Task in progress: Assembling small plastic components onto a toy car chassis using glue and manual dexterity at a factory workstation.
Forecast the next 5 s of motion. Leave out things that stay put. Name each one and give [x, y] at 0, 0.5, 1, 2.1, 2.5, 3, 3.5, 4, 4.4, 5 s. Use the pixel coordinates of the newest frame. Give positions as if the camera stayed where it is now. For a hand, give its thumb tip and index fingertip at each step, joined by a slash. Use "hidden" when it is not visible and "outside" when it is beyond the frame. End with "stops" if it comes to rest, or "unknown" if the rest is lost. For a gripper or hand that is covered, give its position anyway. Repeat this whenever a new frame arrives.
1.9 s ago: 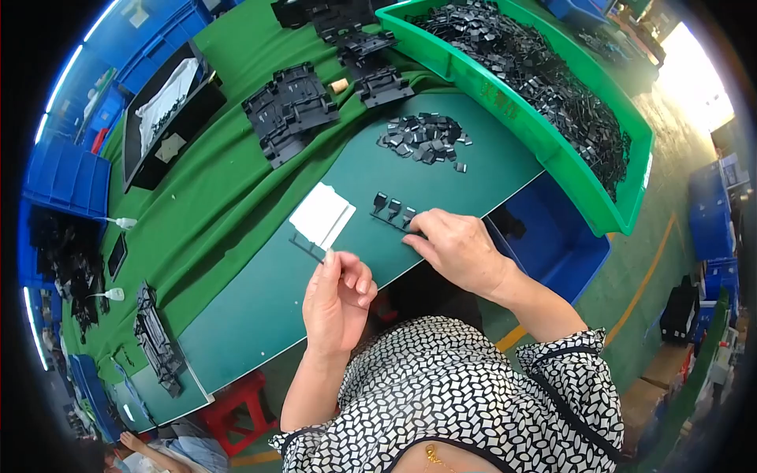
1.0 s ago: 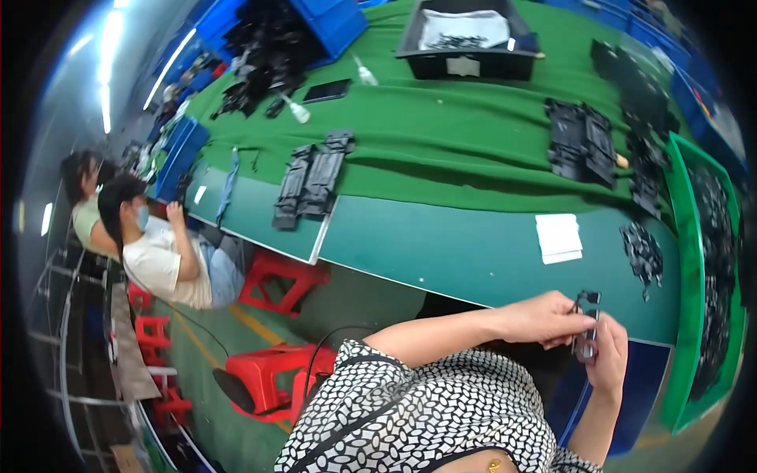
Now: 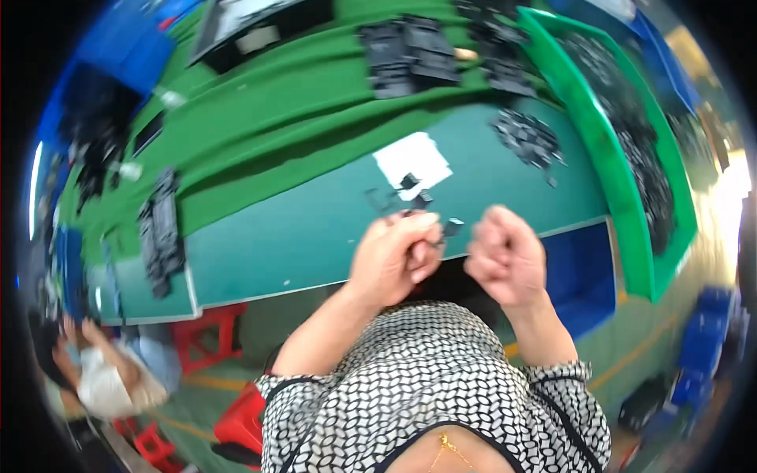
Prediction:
black plastic sprue with tabs: [420, 210] [431, 240] [426, 245] [438, 255] [430, 246] [428, 258] [379, 236] hidden hidden hidden
bare black plastic sprue: [381, 203] [403, 225] [396, 240] [399, 251] [388, 236] [406, 247] [368, 216] hidden hidden hidden
left hand: [426, 217]/[413, 252] [443, 233]/[439, 268] [448, 271]/[440, 279] [446, 254]/[439, 282] [422, 226]/[420, 268] [450, 257]/[444, 282] [395, 199]/[388, 238] [301, 42]/[332, 49] [275, 28]/[297, 31] [297, 127]/[325, 121]
right hand: [500, 209]/[505, 241] [476, 229]/[461, 272] [459, 247]/[454, 275] [454, 251]/[447, 277] [470, 236]/[470, 265] [463, 237]/[456, 266] [512, 195]/[510, 223] [541, 172]/[528, 171] [527, 156]/[513, 160] [628, 125]/[622, 121]

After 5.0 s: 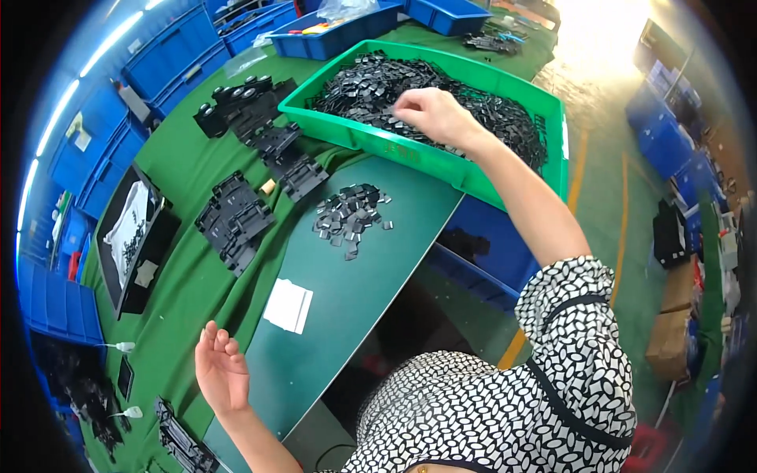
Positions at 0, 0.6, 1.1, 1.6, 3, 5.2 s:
black plastic sprue with tabs: hidden hidden hidden hidden [341, 345] [353, 379]
left hand: [201, 337]/[212, 322] [219, 355]/[227, 344] [254, 333]/[266, 326] [280, 329]/[295, 324] [325, 332]/[352, 343] [319, 355]/[348, 375]
right hand: [399, 114]/[397, 113] [440, 110]/[440, 107] [449, 106]/[449, 107] [469, 142]/[464, 137] [349, 346]/[363, 347] [336, 337]/[348, 362]

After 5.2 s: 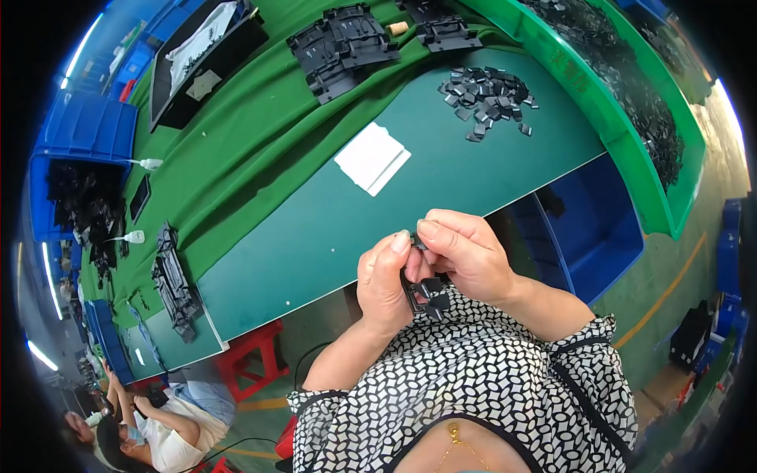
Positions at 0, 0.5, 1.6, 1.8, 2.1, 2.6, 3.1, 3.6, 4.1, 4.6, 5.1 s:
black plastic sprue with tabs: [420, 281] [375, 253] [397, 221] [395, 221] [396, 231] [370, 227] [377, 220] [378, 222] [377, 226] [364, 227] [335, 212]
left hand: [393, 234]/[413, 272] [350, 195]/[370, 237] [382, 193]/[404, 225] [391, 201]/[407, 230] [389, 209]/[407, 229] [353, 201]/[367, 237] [375, 205]/[389, 231] [399, 223]/[406, 249] [393, 224]/[404, 257] [398, 230]/[395, 265] [347, 216]/[359, 260]
right hand: [428, 221]/[425, 257] [441, 217]/[429, 248] [413, 202]/[411, 234] [414, 205]/[414, 239] [419, 210]/[410, 244] [440, 196]/[433, 228] [409, 211]/[406, 249] [415, 208]/[423, 242] [416, 206]/[426, 243] [415, 223]/[418, 251] [540, 89]/[526, 104]

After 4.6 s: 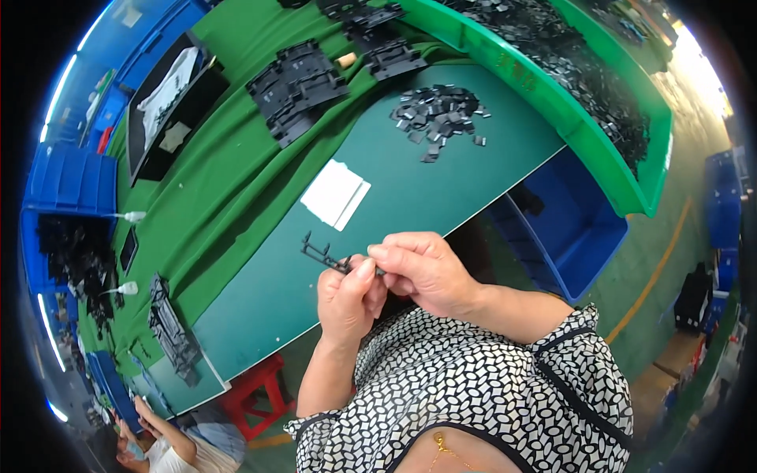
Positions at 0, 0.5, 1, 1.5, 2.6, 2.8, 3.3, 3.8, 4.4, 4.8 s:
black toy car chassis: [177, 328] [177, 328] [177, 328] [177, 328] [177, 328] [174, 310] [167, 273] [271, 266] [267, 231] [239, 237]
black plastic sprue with tabs: [332, 260] [305, 250] [316, 241] [302, 232] hidden hidden hidden hidden hidden hidden
left hand: [364, 259]/[367, 291] [316, 252]/[333, 291] [330, 243]/[343, 279] [321, 237]/[345, 264] [190, 264]/[192, 265] [188, 299]/[156, 302] [201, 300]/[144, 273] [263, 307]/[230, 252] [240, 263]/[250, 220] [219, 262]/[228, 229]
right hand: [379, 251]/[385, 276] [485, 98]/[472, 115] [487, 77]/[459, 79] [491, 83]/[471, 94] [491, 114]/[494, 135] [486, 116]/[489, 135] [501, 122]/[500, 136] [338, 245]/[354, 268] [369, 314]/[362, 304] [490, 146]/[490, 133]

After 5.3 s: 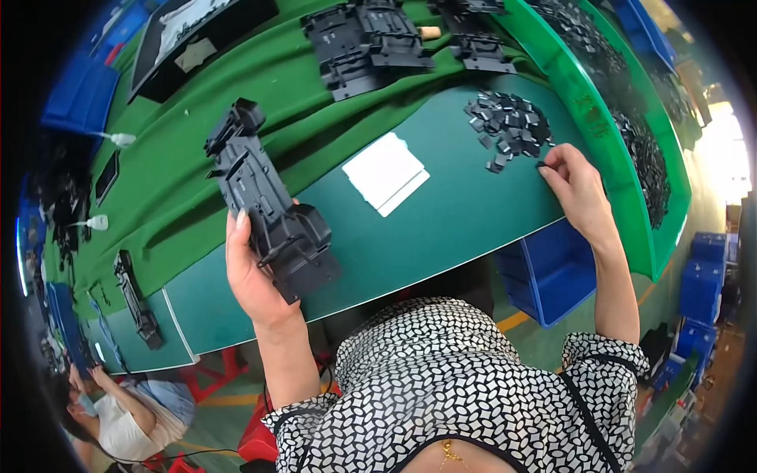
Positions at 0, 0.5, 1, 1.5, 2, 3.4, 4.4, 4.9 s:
black toy car chassis: [267, 201] [267, 205] [271, 207] [262, 205] [251, 162] [263, 180] stops
small black plastic tab: [541, 166] [471, 206] [465, 205] [475, 204] [427, 155] [387, 165] stops
left hand: [238, 220]/[256, 186] [240, 221]/[248, 192] [246, 219]/[255, 190] [266, 209]/[262, 185] [250, 151]/[256, 137] [250, 168]/[258, 154] stops
right hand: [546, 173]/[552, 167] [498, 216]/[479, 204] [487, 210]/[472, 203] [487, 206]/[484, 199] [435, 155]/[436, 157] [402, 165]/[399, 159] [405, 167]/[402, 154] [406, 171]/[404, 159]

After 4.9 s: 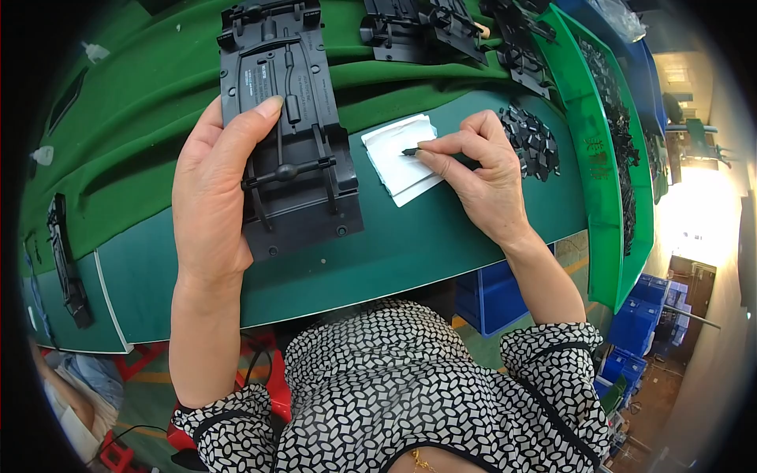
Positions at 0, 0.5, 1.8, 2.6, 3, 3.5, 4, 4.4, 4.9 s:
black toy car chassis: [287, 122] [289, 118] [290, 94] [290, 97] [286, 96] [280, 95] [231, 92] [223, 123] [230, 143]
small black plastic tab: [410, 151] [412, 151] [387, 208] [383, 208] [381, 209] [376, 205] [402, 234] [408, 259] [415, 279]
left hand: [264, 99]/[277, 87] [264, 97]/[277, 85] [293, 114]/[304, 80] [297, 121]/[307, 84] unknown
right hand: [427, 161]/[429, 147] [428, 161]/[431, 149] [427, 219]/[407, 214] [424, 234]/[415, 214] [421, 234]/[414, 216] [416, 225]/[410, 217] [431, 255]/[439, 255] [437, 280]/[445, 275] [447, 298]/[452, 290]

